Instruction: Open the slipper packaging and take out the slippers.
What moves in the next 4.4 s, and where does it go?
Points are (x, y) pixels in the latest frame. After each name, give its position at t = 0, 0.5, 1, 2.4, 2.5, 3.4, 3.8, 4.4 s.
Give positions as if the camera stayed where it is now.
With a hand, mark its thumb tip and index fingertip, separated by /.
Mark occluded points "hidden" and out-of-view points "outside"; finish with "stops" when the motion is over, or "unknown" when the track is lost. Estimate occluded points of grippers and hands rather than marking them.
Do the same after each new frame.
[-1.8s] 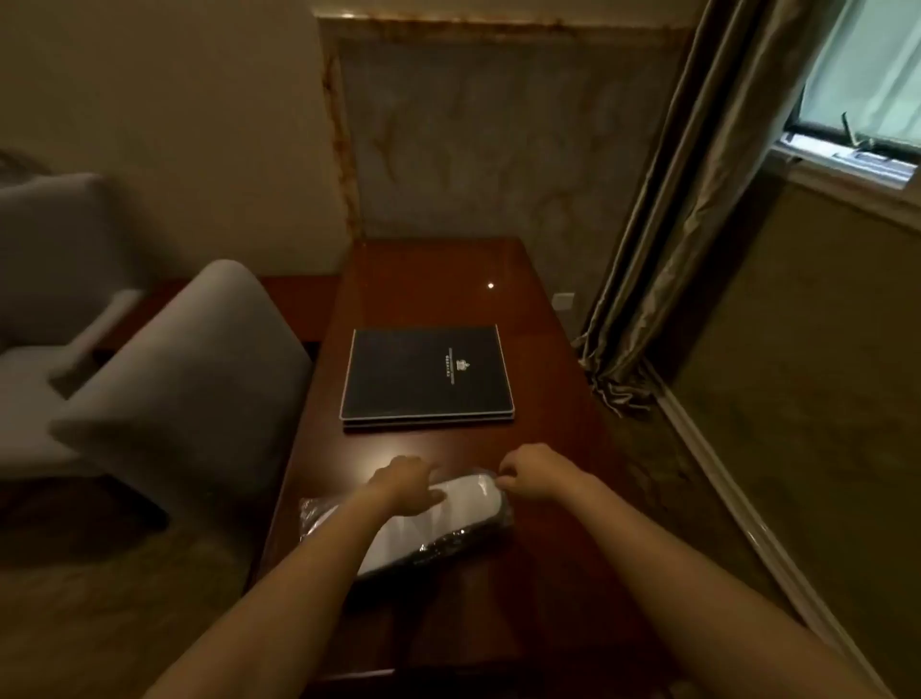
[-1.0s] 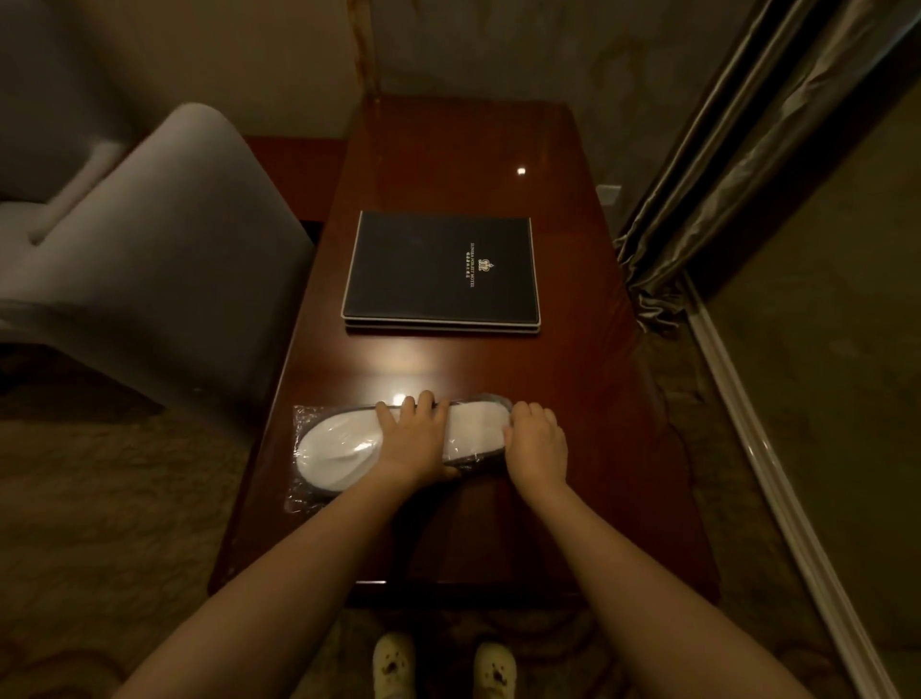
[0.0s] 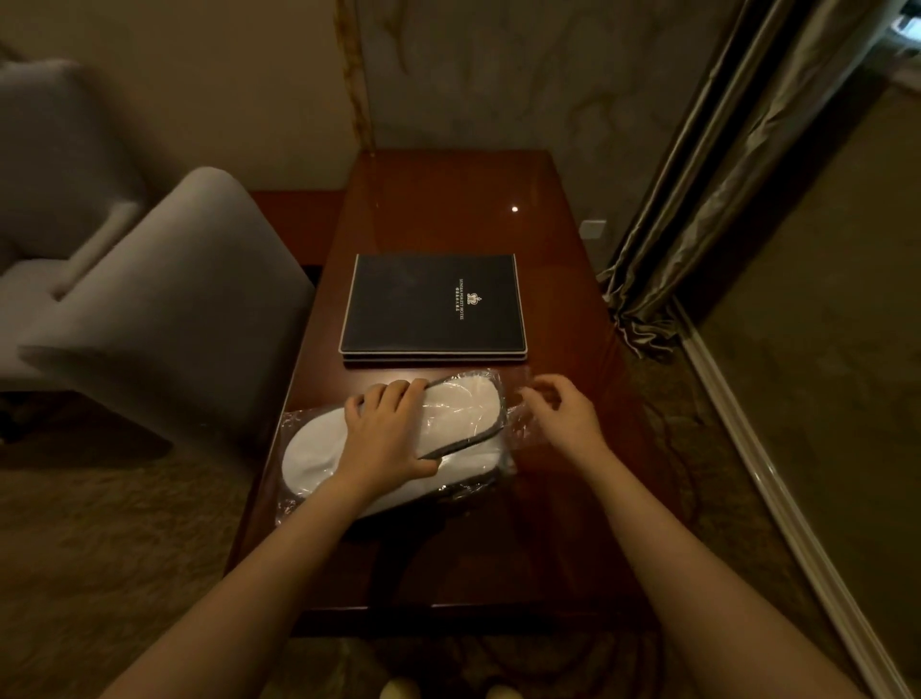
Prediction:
white slipper with dark trim: (393, 432) (397, 415) (378, 415) (452, 394) (457, 384) (499, 335) (522, 346) (536, 302)
clear plastic slipper bag: (396, 434) (403, 417) (377, 419) (437, 397) (446, 387) (441, 362) (424, 363) (409, 357)
left hand: (441, 462)/(425, 381) (445, 450)/(432, 362) (435, 440)/(417, 355) (458, 443)/(442, 344) (458, 424)/(447, 341) (437, 337)/(437, 328) (425, 332)/(432, 316) (390, 336)/(394, 334)
right hand: (524, 390)/(531, 379) (527, 354)/(534, 337) (495, 378)/(500, 378) (488, 371)/(487, 355) (499, 359)/(495, 352) (559, 331)/(537, 316) (570, 331)/(563, 320) (595, 325)/(608, 310)

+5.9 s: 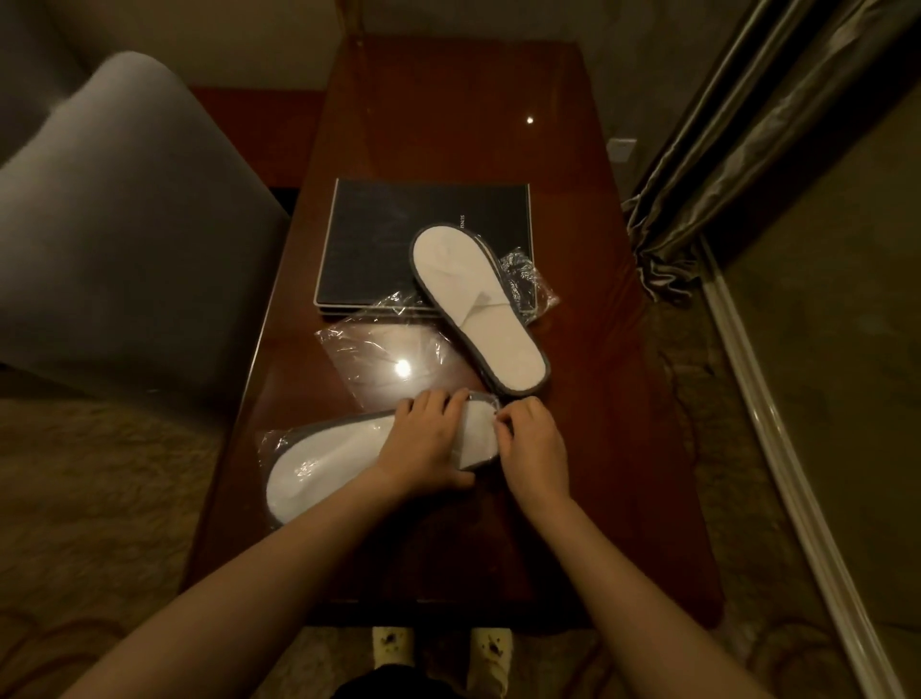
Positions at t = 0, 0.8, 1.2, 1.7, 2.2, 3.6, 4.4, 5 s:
white slipper with dark trim: (478, 307) (478, 307) (478, 307) (478, 307) (478, 307) (478, 307) (478, 307) (499, 305)
stacked pair of white slippers: (377, 457) (384, 444) (363, 444) (372, 456) (430, 453) (579, 401) (592, 314) (581, 308)
clear plastic slipper bag: (377, 457) (389, 447) (374, 448) (378, 455) (411, 465) (377, 451) (428, 456) (433, 473)
left hand: (474, 476)/(466, 390) (463, 460)/(439, 345) (452, 467)/(425, 344) (454, 488)/(431, 358) (431, 398)/(428, 357) (395, 381)/(403, 364) (459, 379)/(439, 384) (482, 331)/(469, 334)
right hand: (500, 414)/(501, 413) (499, 418)/(510, 382) (524, 456)/(529, 463) (474, 391)/(474, 398) (535, 352)/(523, 362) (603, 342)/(596, 330) (630, 319)/(622, 340) (614, 313)/(607, 328)

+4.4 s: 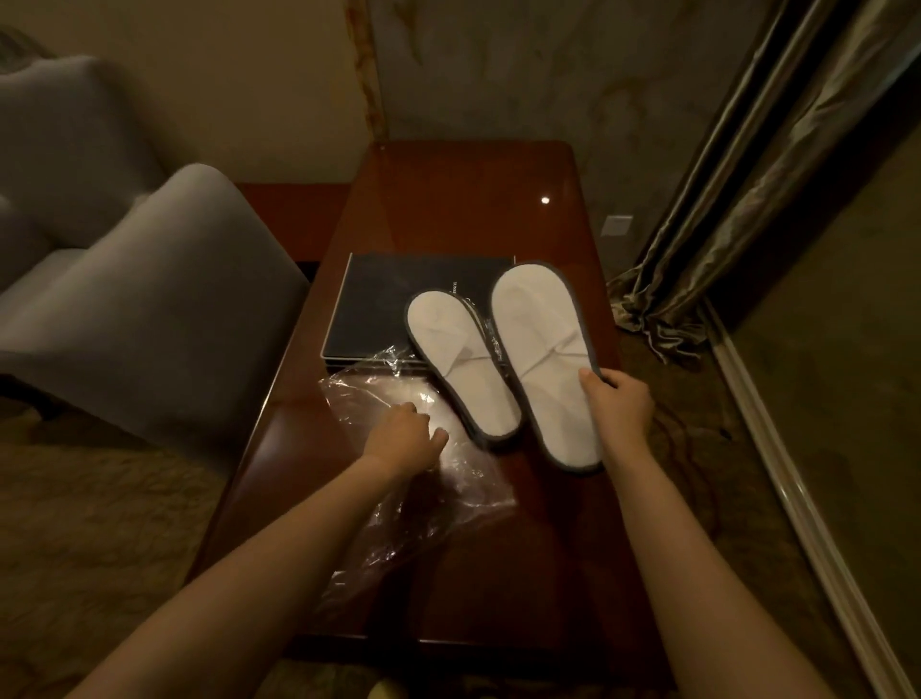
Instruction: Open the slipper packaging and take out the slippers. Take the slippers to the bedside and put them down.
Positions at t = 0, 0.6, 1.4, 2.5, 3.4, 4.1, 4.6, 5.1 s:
white slipper with dark trim: (462, 365) (471, 356) (377, 306) outside outside outside outside outside
stacked pair of white slippers: (548, 363) (546, 362) (473, 286) outside outside outside outside outside
left hand: (436, 422)/(422, 428) (464, 381)/(455, 385) (375, 328)/(376, 318) outside outside outside outside outside
right hand: (584, 368)/(580, 387) (579, 365)/(575, 378) (498, 299)/(495, 302) outside outside outside outside outside

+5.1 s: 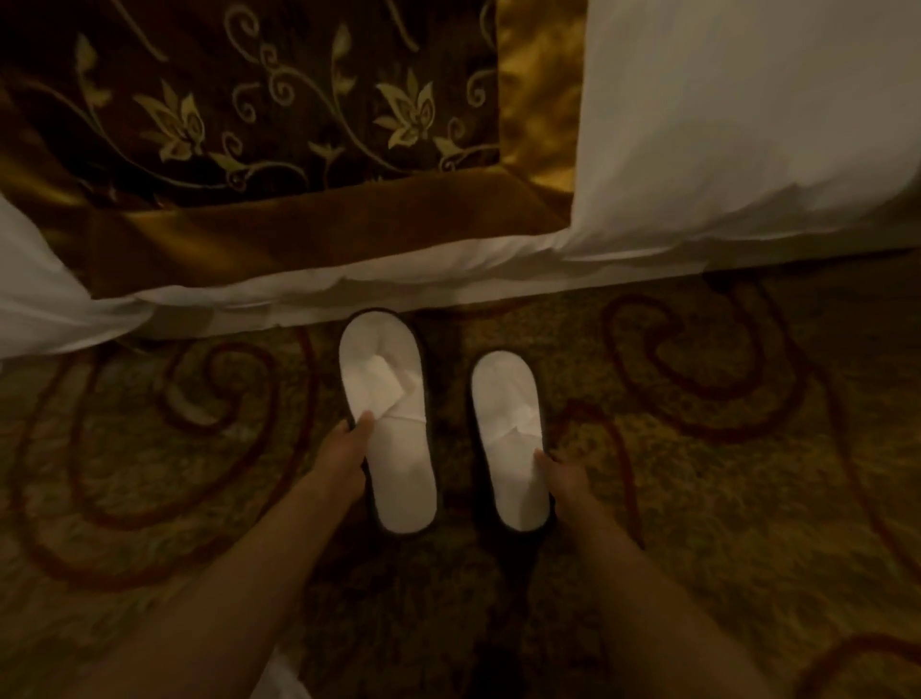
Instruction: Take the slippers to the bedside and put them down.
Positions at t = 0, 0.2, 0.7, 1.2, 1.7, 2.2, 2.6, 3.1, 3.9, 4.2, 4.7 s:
white slipper with dark trim: (390, 419) (391, 422) (379, 348) hidden hidden hidden hidden outside outside outside outside
stacked pair of white slippers: (511, 438) (514, 441) (510, 415) (510, 415) (510, 415) hidden hidden hidden hidden hidden hidden
left hand: (371, 411)/(371, 414) (368, 407)/(365, 409) (386, 303)/(381, 297) unknown
right hand: (537, 452)/(545, 454) (541, 445)/(553, 441) (466, 283)/(442, 216) unknown

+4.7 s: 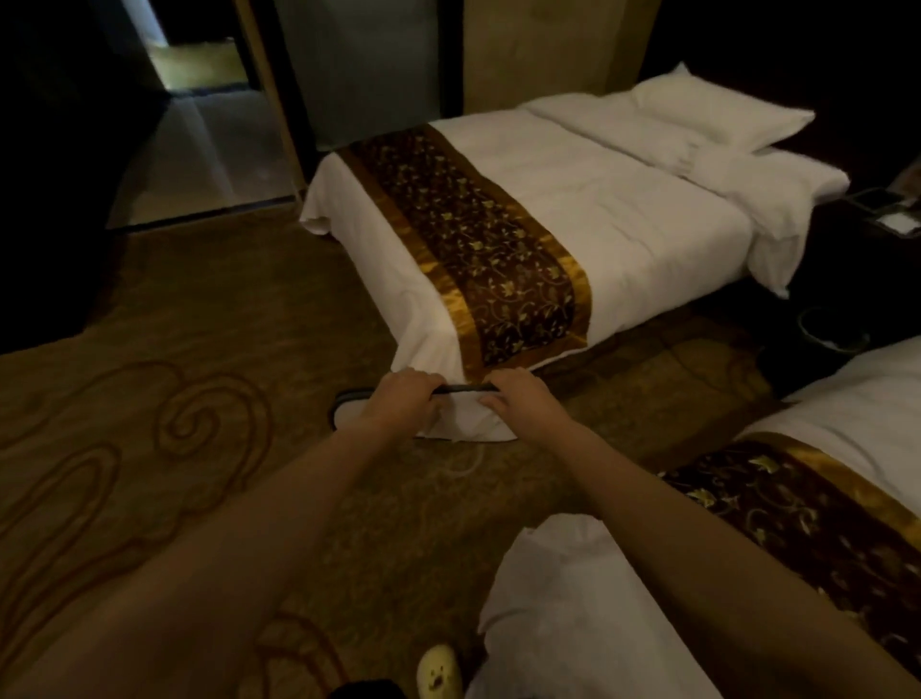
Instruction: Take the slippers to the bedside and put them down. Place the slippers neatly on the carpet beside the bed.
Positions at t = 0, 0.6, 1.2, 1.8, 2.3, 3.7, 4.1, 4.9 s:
white slipper with dark trim: (439, 414) (532, 298) (633, 274) (689, 274) (662, 374) (625, 415) (621, 428) (618, 437)
white slipper with dark trim: hidden hidden hidden hidden (655, 362) (659, 396) stops
left hand: (442, 392)/(444, 393) (539, 271)/(539, 274) (664, 233)/(656, 240) (689, 234)/(687, 241) (650, 338)/(652, 347) (624, 378)/(616, 382) (614, 391)/(612, 385) (625, 388)/(621, 378)
right hand: (479, 392)/(483, 388) (569, 271)/(571, 270) (671, 229)/(671, 231) (707, 227)/(727, 233) (669, 348)/(675, 346) (634, 400)/(635, 402) (635, 414)/(641, 413) (647, 421)/(660, 424)

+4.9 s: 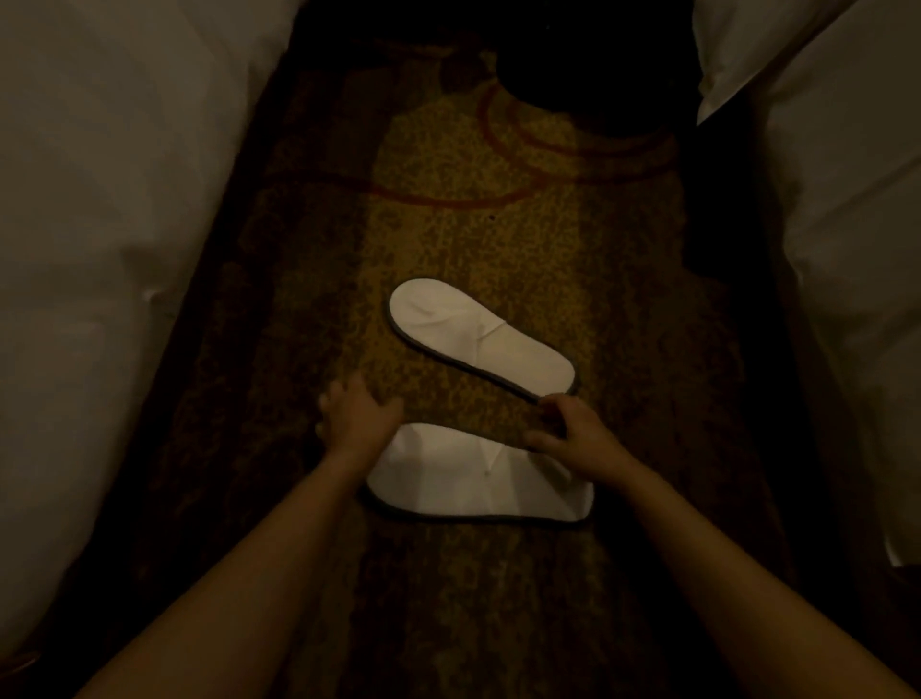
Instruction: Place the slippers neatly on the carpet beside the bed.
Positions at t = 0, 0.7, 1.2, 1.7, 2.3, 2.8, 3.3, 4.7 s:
left hand: (395, 397)/(360, 371) (414, 341)/(392, 308) (416, 361)/(406, 331) (408, 412)/(382, 380) (433, 422)/(406, 400) unknown
right hand: (522, 433)/(538, 397) (551, 386)/(563, 363) (542, 414)/(557, 379) (510, 501)/(496, 431) (536, 464)/(567, 421) unknown

